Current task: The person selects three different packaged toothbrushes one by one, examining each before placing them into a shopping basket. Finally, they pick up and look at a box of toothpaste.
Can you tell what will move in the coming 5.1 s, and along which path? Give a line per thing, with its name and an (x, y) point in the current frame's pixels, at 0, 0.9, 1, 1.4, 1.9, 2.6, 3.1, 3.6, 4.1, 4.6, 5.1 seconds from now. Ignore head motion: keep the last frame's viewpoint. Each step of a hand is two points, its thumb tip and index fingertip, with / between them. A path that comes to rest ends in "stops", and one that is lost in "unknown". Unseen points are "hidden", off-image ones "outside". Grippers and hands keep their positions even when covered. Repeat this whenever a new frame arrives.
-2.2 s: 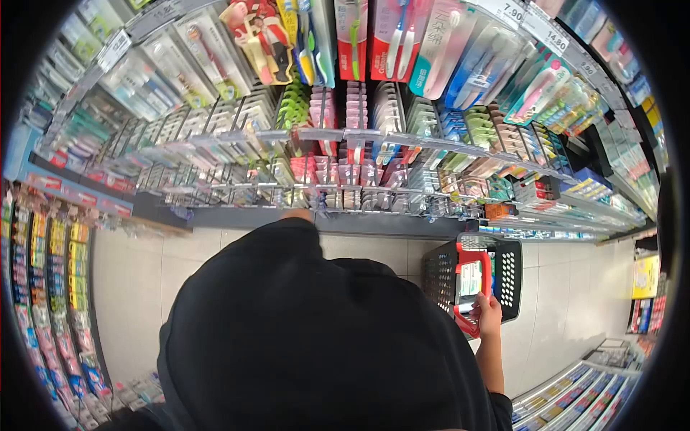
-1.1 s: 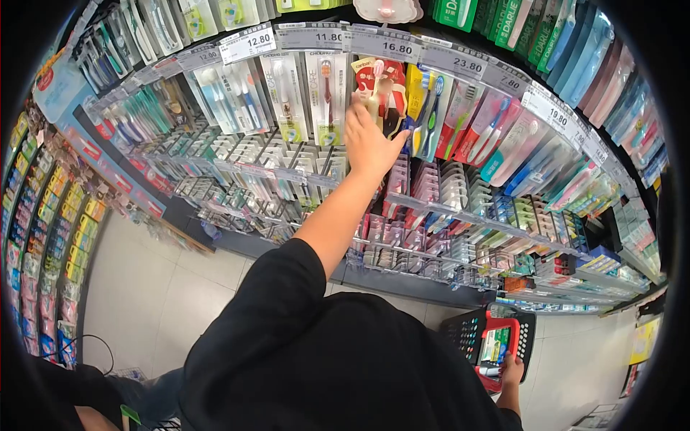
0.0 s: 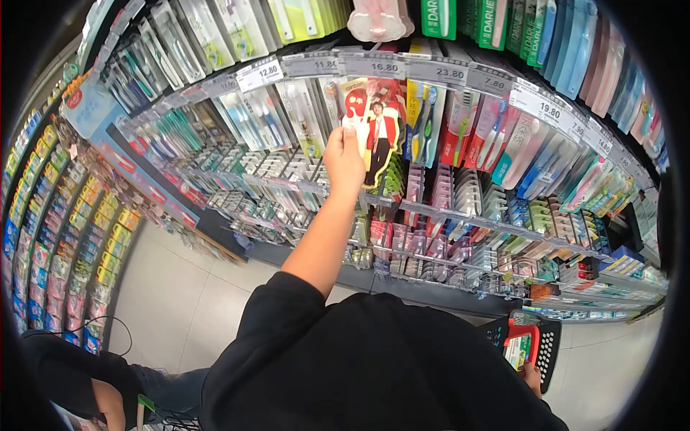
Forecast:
red and yellow ice-cream-shaped toothbrush pack: (370, 131) (476, 211) (479, 209) (486, 228) (499, 244) (485, 239) (475, 233) (491, 233) (488, 228) (401, 155) (395, 127)
left hand: (347, 128)/(357, 130) (514, 201)/(538, 236) (518, 207)/(552, 239) (534, 217)/(557, 245) (536, 239)/(558, 265) (516, 235)/(545, 256) (499, 220)/(532, 243) (513, 225)/(543, 249) (503, 219)/(525, 238) (403, 145)/(408, 150) (386, 118)/(382, 119)

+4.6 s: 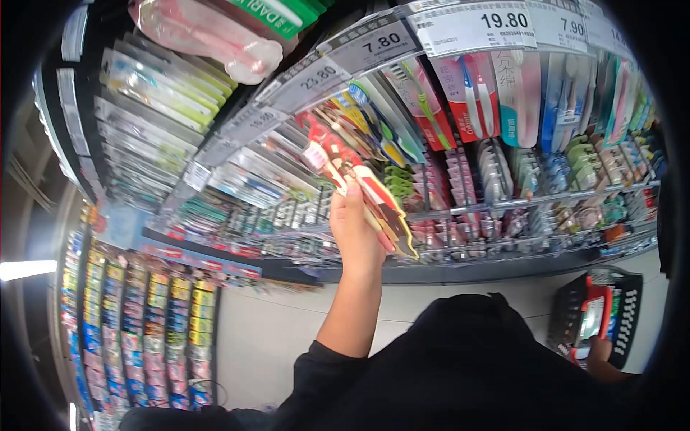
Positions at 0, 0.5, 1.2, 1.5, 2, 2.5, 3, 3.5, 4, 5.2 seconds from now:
red and yellow ice-cream-shaped toothbrush pack: (358, 185) (334, 159) (328, 158) (355, 143) stops
green and brown toothbrush pack: (405, 199) (405, 199) (405, 199) (405, 199) (405, 199) (405, 208) (410, 221) (428, 268) (456, 257) (424, 269)
black shopping basket with red handle: (595, 316) (594, 316) (595, 310) (596, 316) (591, 315) (586, 312) (587, 316) (585, 318) (582, 321) (573, 324)
left hand: (345, 182)/(360, 179) (322, 153)/(326, 150) (315, 150)/(322, 147) (360, 205)/(313, 197) (417, 236)/(394, 228) (395, 207)/(391, 200) (391, 219)/(399, 215) (418, 260)/(427, 263) (434, 241)/(453, 236) (412, 260)/(420, 263)
right hand: (592, 338)/(593, 337) (597, 333)/(594, 336) (599, 335)/(597, 338) (600, 334)/(597, 336) (602, 327)/(599, 330) (602, 326)/(599, 334) (601, 326)/(598, 330) (600, 319)/(597, 328) (600, 313)/(597, 321) (606, 299)/(601, 313)

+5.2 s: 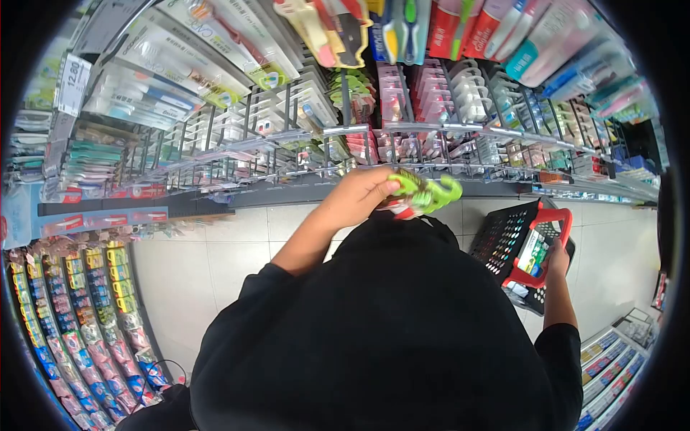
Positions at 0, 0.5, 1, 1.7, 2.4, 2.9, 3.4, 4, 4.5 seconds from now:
green and brown toothbrush pack: (418, 195) (346, 136) (352, 142) (351, 111) (351, 111) hidden hidden hidden hidden
black shopping basket with red handle: (525, 253) (517, 249) (514, 254) (535, 254) (569, 262) (588, 275) (595, 281) (604, 267) (616, 262)
left hand: (397, 182)/(401, 186) (336, 126)/(338, 127) (332, 121)/(346, 121) (347, 236)/(341, 240) (417, 218)/(411, 218) (444, 223)/(440, 216) (592, 253)/(595, 247) (598, 247)/(594, 242) (610, 256)/(606, 250)
right hand: (557, 237)/(551, 248) (559, 238)/(554, 249) (554, 239)/(551, 248) (541, 256)/(542, 265) (569, 263)/(564, 275) (583, 261)/(575, 270) (587, 259)/(580, 265) (600, 253)/(590, 261) (611, 257)/(603, 266)

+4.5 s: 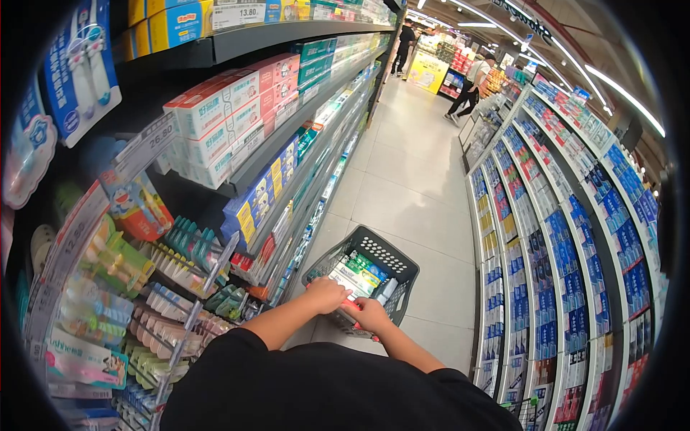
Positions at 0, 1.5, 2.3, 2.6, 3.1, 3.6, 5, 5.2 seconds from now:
white twin toothbrush pack: hidden (181, 343) (181, 343) (182, 342) (194, 346) (266, 326) (334, 254) (323, 254)
black shopping basket with red handle: (361, 280) (360, 270) (356, 265) (359, 266) (360, 267) (368, 267) stops
left hand: (345, 296)/(339, 294) (355, 318)/(336, 300) (195, 340)/(176, 370) (182, 330)/(167, 356) (211, 343)/(196, 359) (290, 329)/(252, 321) (332, 282)/(330, 273) (322, 281)/(321, 273)
right hand: (342, 307)/(354, 309) (373, 306)/(372, 289) (352, 293)/(355, 284) (352, 290)/(356, 285) (354, 289)/(358, 284) (357, 294)/(358, 271) (368, 287)/(339, 285) (351, 298)/(335, 292)

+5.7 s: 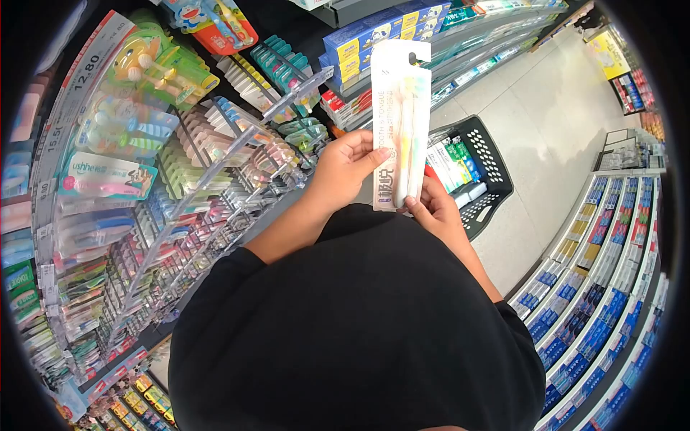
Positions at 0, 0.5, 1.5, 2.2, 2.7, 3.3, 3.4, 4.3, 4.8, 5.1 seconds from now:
white twin toothbrush pack: (400, 127) (400, 130) (390, 161) (422, 126) (423, 136) (345, 180) (342, 183) (229, 168) (234, 173) (234, 173)
left hand: (386, 150)/(390, 143) (382, 157)/(387, 148) (377, 188)/(380, 180) (354, 140)/(362, 143) (348, 148)/(359, 148) (332, 176)/(352, 161) (323, 181)/(343, 167) (231, 177)/(238, 174) (271, 181)/(280, 189) (345, 192)/(339, 187)
right hand: (408, 199)/(405, 180) (408, 205)/(406, 182) (400, 227)/(403, 207) (470, 175)/(409, 158) (464, 193)/(405, 174) (362, 231)/(372, 189) (360, 232)/(374, 185) (444, 180)/(454, 190) (433, 187)/(443, 190) (435, 193)/(445, 201)

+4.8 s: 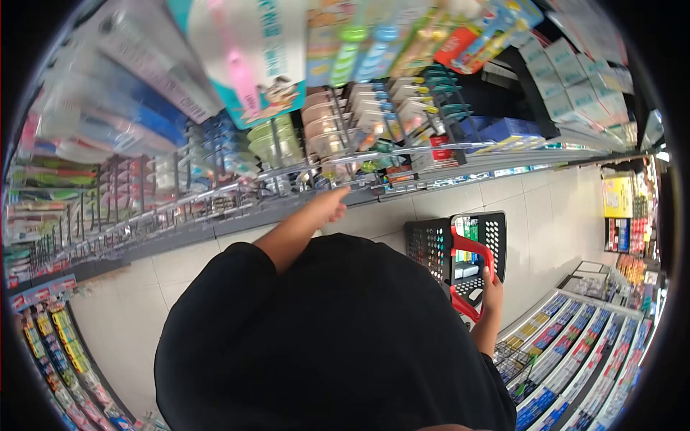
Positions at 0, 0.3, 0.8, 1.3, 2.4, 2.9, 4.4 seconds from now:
black shopping basket with red handle: (458, 259) (459, 254) (459, 251) (470, 244) (521, 228) (530, 222) (553, 207)
left hand: (351, 191)/(344, 200) (420, 241)/(411, 231) (507, 275)/(501, 272) (524, 270)/(518, 267) (566, 244)/(562, 241) (576, 235)/(572, 231) (594, 217)/(591, 214)
right hand: (486, 268)/(485, 271) (480, 272)/(479, 280) (490, 278)/(485, 277) (508, 276)/(502, 277) (563, 243)/(562, 246) (575, 235)/(573, 237) (592, 216)/(591, 217)

